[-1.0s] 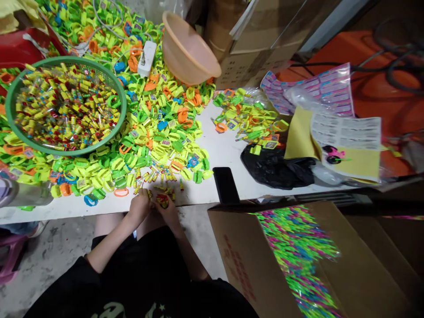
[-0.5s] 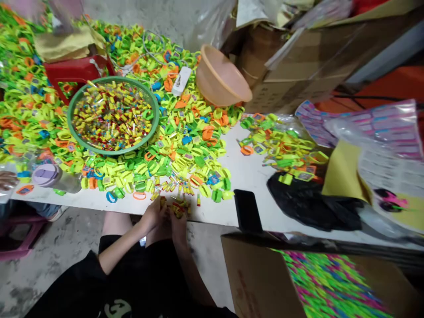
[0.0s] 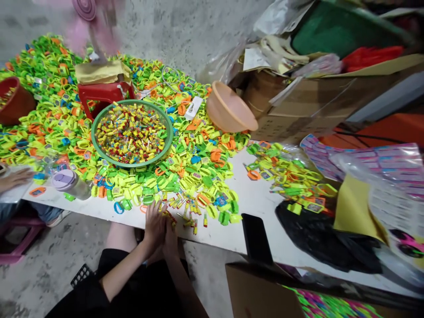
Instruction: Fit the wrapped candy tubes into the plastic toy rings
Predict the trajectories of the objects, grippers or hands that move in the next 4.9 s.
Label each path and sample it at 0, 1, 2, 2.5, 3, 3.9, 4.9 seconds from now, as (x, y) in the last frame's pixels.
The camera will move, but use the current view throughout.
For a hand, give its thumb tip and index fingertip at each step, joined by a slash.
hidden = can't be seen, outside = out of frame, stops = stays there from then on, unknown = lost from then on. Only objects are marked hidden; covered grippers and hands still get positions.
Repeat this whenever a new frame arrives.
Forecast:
bunch of wrapped candy tubes: (170, 219) (170, 231) (176, 220) (173, 223) (170, 225) (241, 241) hidden
orange toy ring: (144, 208) (144, 213) (151, 213) (153, 213) (154, 217) (208, 228) hidden
left hand: (162, 216)/(166, 205) (142, 215)/(144, 210) (158, 219)/(157, 208) (158, 218)/(159, 208) (159, 220)/(158, 214) (170, 210)/(171, 207) (212, 199)/(212, 197)
right hand: (167, 218)/(162, 214) (159, 231)/(160, 228) (166, 220)/(169, 209) (169, 221)/(166, 212) (172, 226)/(163, 217) (240, 232)/(242, 227) unknown

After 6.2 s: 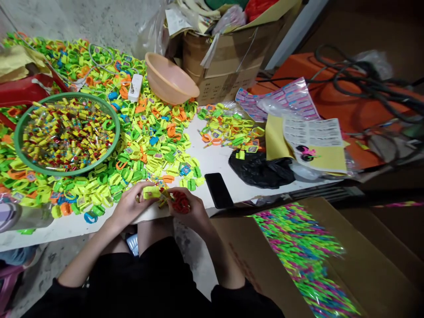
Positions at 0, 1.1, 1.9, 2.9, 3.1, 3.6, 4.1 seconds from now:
bunch of wrapped candy tubes: (180, 203) (174, 203) (177, 207) (195, 190) (191, 191) (178, 203) (173, 209)
yellow toy ring: (151, 193) (160, 201) (165, 205) (175, 185) (172, 188) (164, 195) (163, 198)
left hand: (155, 198)/(154, 184) (158, 202)/(161, 200) (167, 212)/(169, 208) (179, 188)/(176, 184) (178, 192)/(171, 188) (172, 199)/(167, 194) (167, 202)/(167, 193)
right hand: (169, 206)/(167, 192) (172, 213)/(169, 204) (176, 216)/(174, 207) (191, 195)/(192, 190) (188, 196)/(188, 189) (182, 199)/(174, 192) (174, 201)/(168, 197)

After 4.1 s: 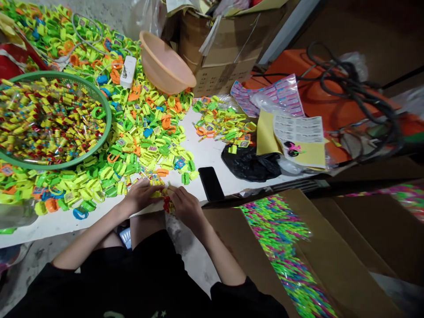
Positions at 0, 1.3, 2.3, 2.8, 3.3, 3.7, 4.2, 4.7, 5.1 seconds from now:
bunch of wrapped candy tubes: (168, 204) (172, 211) (198, 196) (193, 195) (183, 182) (166, 186) (161, 196) (158, 203) (160, 205)
blue toy ring with sticker: (180, 163) (180, 163) (180, 163) (182, 162) (159, 170) (141, 187) (135, 194) (134, 198) (136, 199)
left hand: (162, 197)/(162, 188) (167, 208)/(162, 207) (180, 166)/(176, 161) (179, 163)/(176, 162) (165, 172)/(160, 167) (150, 192)/(147, 177) (143, 200)/(142, 187) (141, 202)/(142, 191) (142, 199)/(145, 187)
right hand: (170, 196)/(163, 192) (172, 208)/(166, 207) (194, 192)/(190, 195) (186, 196)/(184, 198) (174, 184)/(174, 183) (158, 190)/(159, 183) (152, 200)/(150, 192) (149, 207)/(144, 197) (151, 208)/(146, 198)

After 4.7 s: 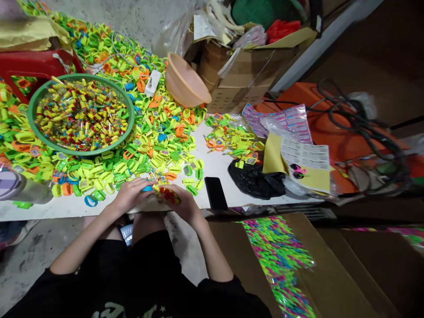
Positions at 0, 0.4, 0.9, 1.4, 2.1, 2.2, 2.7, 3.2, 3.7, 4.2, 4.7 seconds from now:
bunch of wrapped candy tubes: (170, 196) (171, 197) (170, 198) (174, 197) (181, 194) (183, 194) (190, 194) (198, 208) (212, 188) (200, 188) (201, 191)
blue toy ring with sticker: (148, 188) (150, 190) (155, 194) hidden hidden hidden (161, 198) (172, 213) (256, 149) stops
orange toy ring: (171, 176) (171, 176) (171, 176) (171, 176) (171, 176) (171, 176) (171, 176) (171, 176) (170, 172) (175, 176) (169, 184)
left hand: (154, 193)/(156, 184) (155, 191)/(159, 181) (156, 196)/(159, 191) (160, 197)/(160, 196) (168, 201)/(165, 200) (170, 199)/(166, 198) (172, 200)/(174, 198) (173, 195)/(171, 191) (175, 174)/(171, 172) (184, 179)/(177, 176) (180, 189)/(174, 181)
right hand: (161, 198)/(158, 189) (163, 199)/(159, 190) (166, 203)/(160, 195) (170, 203)/(170, 202) (176, 201)/(177, 201) (177, 201)/(177, 200) (181, 203)/(178, 199) (194, 211)/(195, 211) (206, 187)/(206, 186) (192, 187)/(193, 188) (190, 190)/(187, 183)

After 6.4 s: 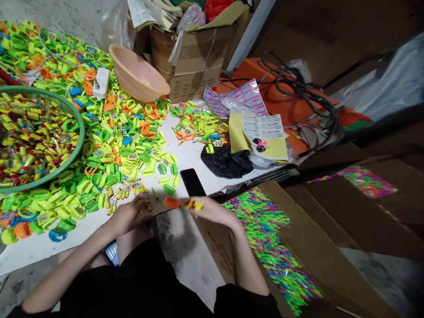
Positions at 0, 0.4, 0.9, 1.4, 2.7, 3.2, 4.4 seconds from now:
bunch of wrapped candy tubes: (192, 205) (200, 193) (174, 201) (164, 199) (154, 205) (158, 210) (117, 237)
yellow toy ring: (164, 180) (164, 180) (154, 181) (146, 197) (140, 205) (143, 224) hidden
blue toy ring: (58, 234) (58, 234) (58, 234) (58, 234) (58, 234) (58, 234) (82, 248)
left hand: (150, 215)/(151, 204) (157, 186)/(159, 179) (158, 183)/(157, 181) (152, 202)/(147, 195) (145, 208)/(144, 203) (133, 229)/(133, 211) (88, 248)/(87, 244)
right hand: (189, 207)/(187, 207) (191, 193)/(196, 189) (169, 204)/(169, 200) (157, 202)/(159, 198) (151, 207)/(147, 204) (153, 212)/(154, 207) (110, 241)/(108, 235)

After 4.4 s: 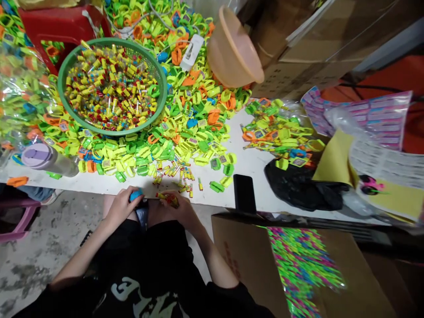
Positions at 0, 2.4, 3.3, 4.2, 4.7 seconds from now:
bunch of wrapped candy tubes: (168, 200) (196, 214) (268, 196) (225, 204) (196, 221)
blue toy ring: (135, 195) (171, 207) hidden hidden hidden
green toy ring: (217, 186) (217, 186) (217, 186) (195, 198) (171, 209)
left hand: (140, 197)/(138, 194) (171, 212)/(177, 210) (195, 201)/(197, 197) (209, 200)/(202, 202) (175, 215)/(179, 206)
right hand: (162, 201)/(160, 195) (188, 221)/(187, 218) (266, 188)/(257, 186) (219, 203)/(212, 198) (190, 225)/(186, 217)

